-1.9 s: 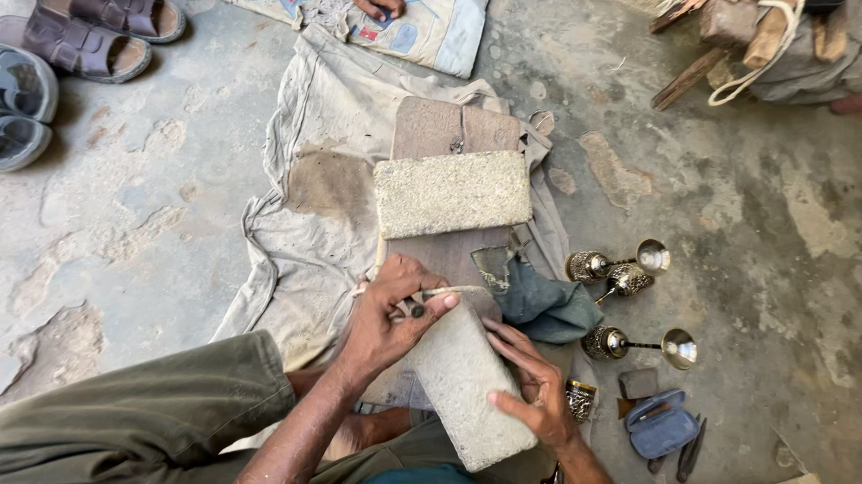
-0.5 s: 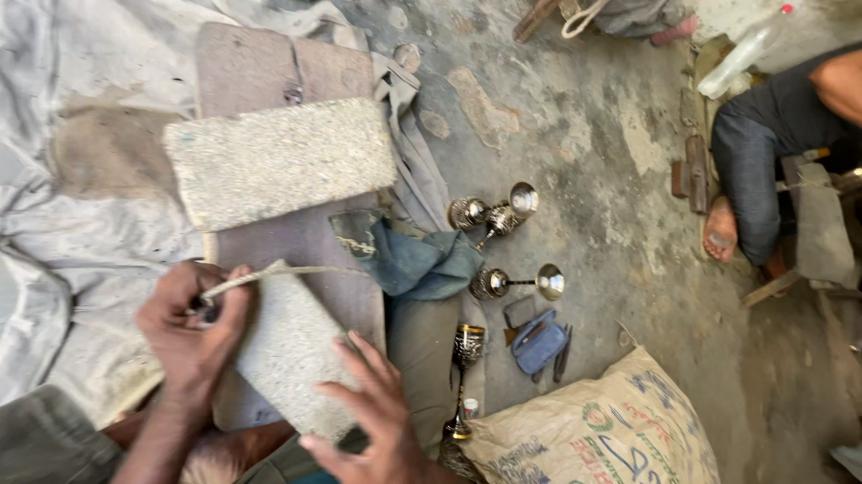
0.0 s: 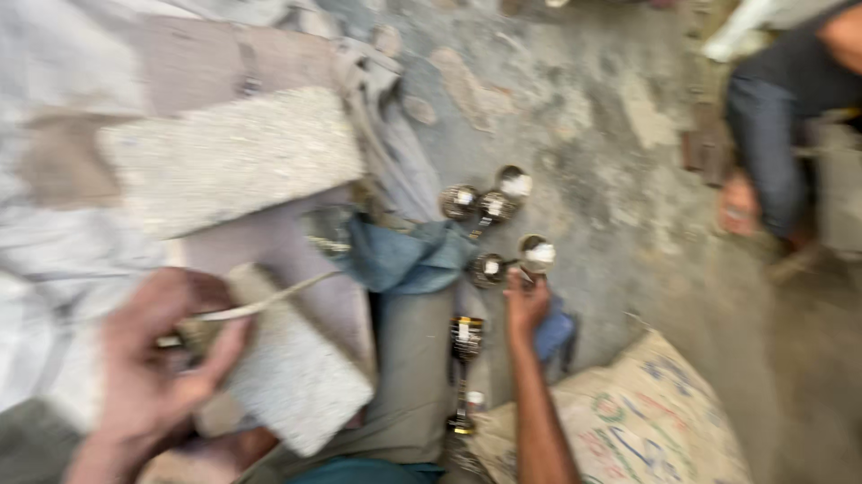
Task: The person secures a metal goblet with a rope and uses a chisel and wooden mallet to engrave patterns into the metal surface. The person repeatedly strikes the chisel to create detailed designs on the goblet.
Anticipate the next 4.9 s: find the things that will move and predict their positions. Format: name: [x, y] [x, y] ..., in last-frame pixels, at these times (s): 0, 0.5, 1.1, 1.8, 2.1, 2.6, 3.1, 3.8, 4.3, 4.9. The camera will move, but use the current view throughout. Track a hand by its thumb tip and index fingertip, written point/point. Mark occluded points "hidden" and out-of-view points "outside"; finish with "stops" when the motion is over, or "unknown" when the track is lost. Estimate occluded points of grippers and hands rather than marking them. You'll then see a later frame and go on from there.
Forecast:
speckled grey-white foam block: [294, 366] [294, 366] [305, 382] [275, 385] [295, 394] [261, 407] stops
blue-green denim cloth: [393, 253] [393, 253] [393, 253] [393, 253] [393, 253] [393, 253] [421, 261] [513, 228] [91, 133] [70, 236]
engraved metal goblet: [501, 269] [511, 283] [512, 297] stops
thin white rope: [263, 302] [292, 297] [296, 275] [288, 277] [291, 281] [318, 388] [290, 376] [290, 376] [290, 376] [241, 357]
small metal chisel: [182, 343] [200, 349] [262, 303] [214, 319] [194, 325] [241, 475] hidden hidden hidden hidden
left hand: [245, 326]/[234, 313] [239, 328]/[221, 314] [307, 304]/[264, 275] [212, 313]/[222, 301] [217, 315]/[219, 311] [279, 452]/[270, 420] [367, 239]/[380, 233] unknown
right hand: [513, 267]/[524, 264] [503, 264]/[517, 262] [324, 445]/[354, 359] [333, 443]/[299, 430] [395, 416]/[385, 403] [413, 220]/[412, 186] [442, 239]/[435, 226] [643, 190]/[649, 152] outside [572, 305]/[587, 289]

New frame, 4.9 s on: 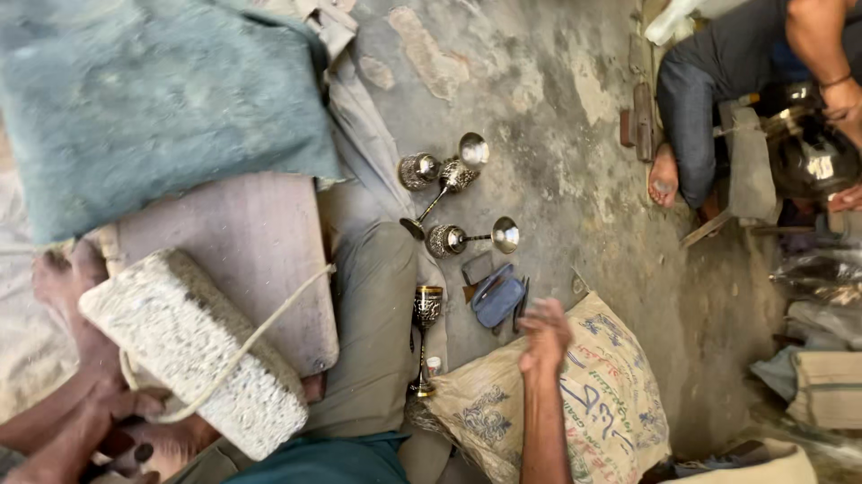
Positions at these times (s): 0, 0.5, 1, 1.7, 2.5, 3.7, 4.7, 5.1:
speckled grey-white foam block: [195, 352] [195, 352] [195, 352] [195, 352] [292, 362] [297, 380] stops
blue-green denim cloth: [162, 108] [162, 108] [162, 108] [162, 108] [162, 108] [162, 108] [264, 278] [205, 150]
engraved metal goblet: [461, 239] [475, 314] [336, 187] [245, 195] [225, 187] [203, 144] [126, 316] [183, 308]
thin white rope: [232, 363] [265, 358] [338, 440] [343, 353] [288, 369] [301, 280] [337, 383] [350, 375]
small metal chisel: hidden [207, 398] [219, 395] [243, 389] [189, 375] [194, 325] hidden hidden
left hand: [179, 390]/[175, 364] [212, 380]/[208, 346] [261, 483]/[286, 456] [277, 365]/[292, 308] [211, 365]/[240, 303] [259, 265]/[241, 230] [266, 436]/[253, 441] [270, 421]/[264, 405]
right hand: [534, 310]/[546, 295] [496, 304]/[498, 298] [328, 315]/[324, 299] [366, 306]/[362, 273] [355, 401]/[294, 336] [300, 297]/[300, 272] [245, 193]/[247, 147] outside

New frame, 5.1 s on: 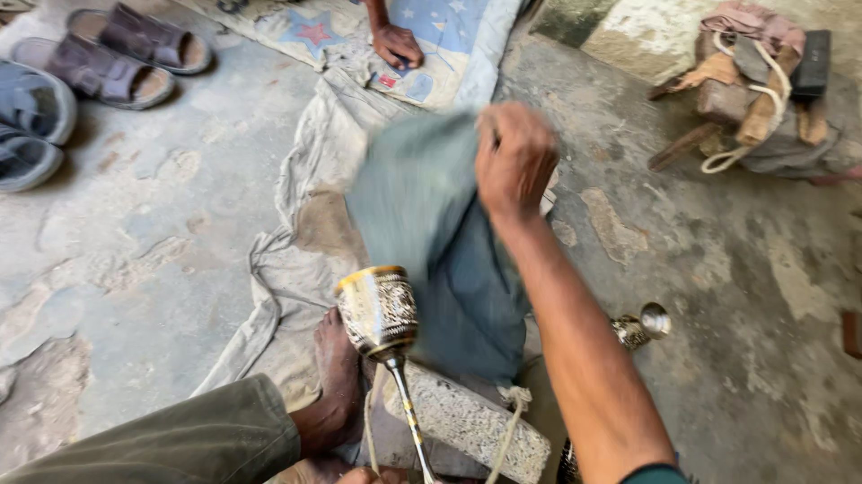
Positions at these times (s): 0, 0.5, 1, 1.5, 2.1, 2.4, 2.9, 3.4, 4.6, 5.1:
blue-green denim cloth: [438, 235] [473, 246] [452, 240] [499, 287] [499, 287] [485, 321] [483, 335] [461, 303] stops
engraved metal goblet: [388, 343] [413, 230] [495, 214] [480, 227] [485, 244] [475, 241] [480, 247] [461, 360] [454, 355] [555, 360]
thin white rope: [505, 441] [525, 401] [556, 339] [543, 346] [537, 383] [529, 358] [537, 391] [509, 474] [538, 462] outside
small metal chisel: hidden hidden hidden [496, 324] [449, 353] [454, 311] hidden hidden hidden hidden
left hand: [422, 461]/[421, 444] [467, 343]/[464, 307] [524, 315]/[537, 285] [516, 303]/[519, 279] [461, 351]/[478, 317] [449, 304]/[472, 280] [466, 334]/[461, 310] [414, 465]/[407, 439] outside/[423, 480] outside/[432, 473]
right hand: [478, 136]/[480, 131] [485, 407]/[474, 395] [490, 362]/[514, 317] [519, 410]/[507, 380] [485, 413]/[488, 386] [484, 394]/[473, 379] outside/[503, 458] outside/[496, 472] [559, 256]/[508, 218] outside/[441, 478]

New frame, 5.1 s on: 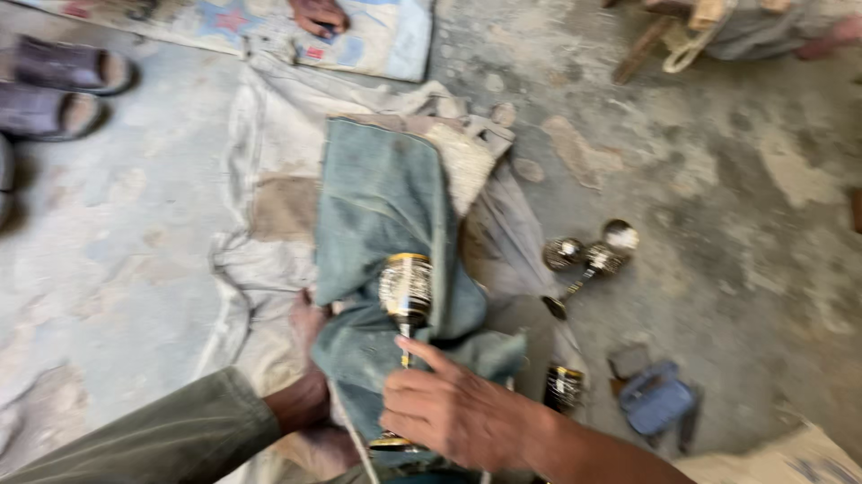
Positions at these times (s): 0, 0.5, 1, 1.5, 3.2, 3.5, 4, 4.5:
blue-green denim cloth: [391, 255] [391, 255] [391, 255] [391, 255] [321, 255] [352, 265] stops
engraved metal goblet: [405, 316] [603, 210] [587, 286] [592, 276] stops
engraved metal goblet: [563, 393] [563, 393] [563, 393] [563, 393] [563, 393] [563, 393] [556, 378] [415, 260]
thin white rope: [361, 450] [379, 401] [465, 443] [489, 389] [350, 258] [350, 258] [351, 273] [393, 375]
small metal chisel: hidden hidden hidden [438, 435] hidden [251, 368] hidden hidden
left hand: [368, 445]/[382, 417] [379, 468]/[400, 438] [390, 471]/[420, 455] [454, 432]/[466, 382] [243, 321]/[260, 315] [310, 356]/[304, 343] [337, 278]/[333, 242] [348, 412]/[361, 391]
right hand: [400, 437]/[384, 424] [767, 258]/[788, 250] [608, 279]/[625, 283] [492, 420]/[500, 365] [389, 428]/[384, 387] [519, 391]/[534, 362] [545, 390]/[539, 390] [501, 229]/[461, 214]

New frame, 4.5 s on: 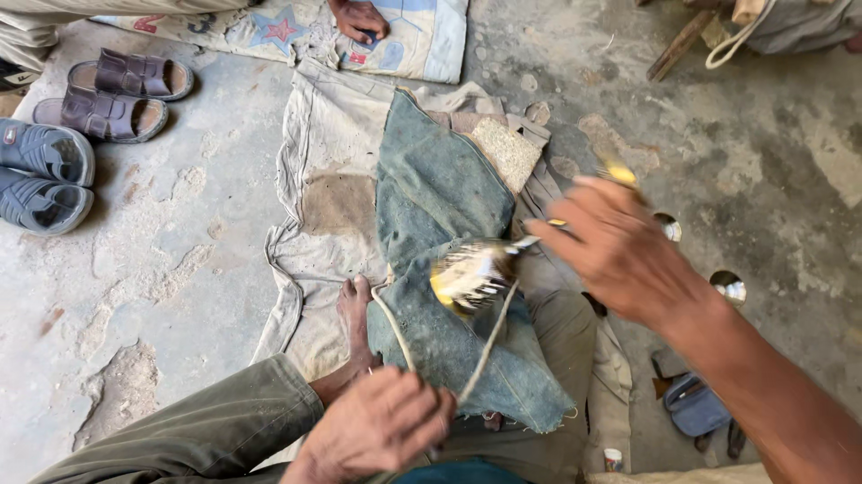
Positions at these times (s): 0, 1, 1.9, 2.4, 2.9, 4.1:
cream foam block: [505, 152] [505, 152] [505, 152] [505, 152] [505, 152] [463, 148]
engraved metal goblet: [498, 262] [433, 399] [468, 315] [451, 301] [445, 307] [419, 301]
thin white rope: [482, 356] [443, 252] [424, 276] [421, 268] [443, 325] [432, 326]
small metal chisel: hidden [391, 227] [348, 283] [332, 305] hidden hidden
left hand: [429, 401]/[442, 382] [436, 233]/[423, 230] [320, 288]/[323, 288] [336, 316]/[343, 301] [446, 421]/[440, 386] [462, 421]/[431, 427]
right hand: [577, 239]/[539, 225] [470, 452]/[458, 452] [473, 371]/[468, 324] [434, 361]/[448, 309] [514, 285]/[518, 249] [467, 128]/[490, 110]

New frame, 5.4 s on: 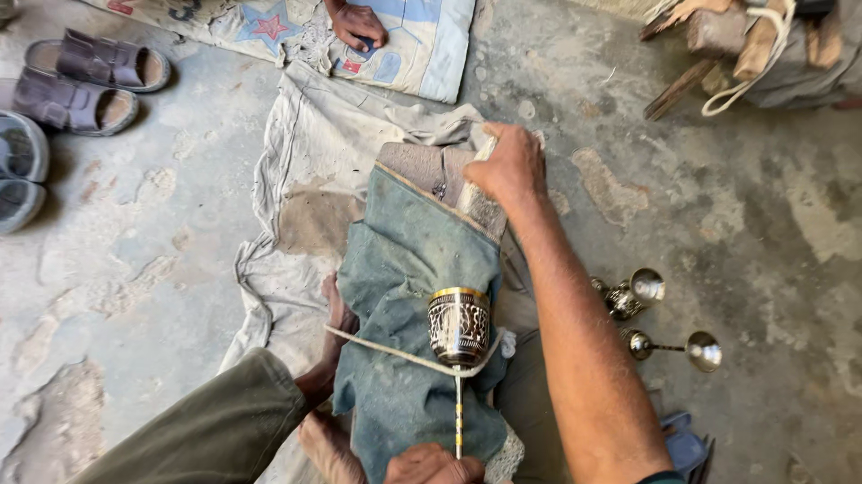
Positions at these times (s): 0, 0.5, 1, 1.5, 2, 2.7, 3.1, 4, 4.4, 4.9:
cream foam block: [482, 188] [463, 180] [485, 194] stops
engraved metal goblet: [458, 354] [447, 353] [451, 354] [457, 360] [457, 364] [440, 350] stops
small metal chisel: hidden hidden [382, 431] [429, 285] [463, 309] [497, 321] [499, 318] [494, 313] [500, 314] [500, 324]
wooden mallet: hidden hidden hidden hidden [611, 394] [651, 351] [652, 343] [659, 332] [726, 307] [688, 330]
left hand: [486, 465]/[458, 465] [462, 479]/[430, 476] [406, 441]/[395, 415] [451, 319]/[442, 314] [483, 341]/[492, 305] [482, 346]/[513, 309] [481, 343]/[514, 306] [482, 342]/[510, 297] [483, 346]/[513, 303] [482, 349]/[516, 309]
right hand: [470, 173]/[486, 128] [447, 179]/[462, 138] [548, 348]/[571, 327] [497, 347]/[495, 328] [584, 409]/[601, 392] [654, 403]/[660, 367] [666, 398]/[670, 354] [678, 387]/[672, 336] [687, 388]/[685, 343] [685, 382]/[674, 340]

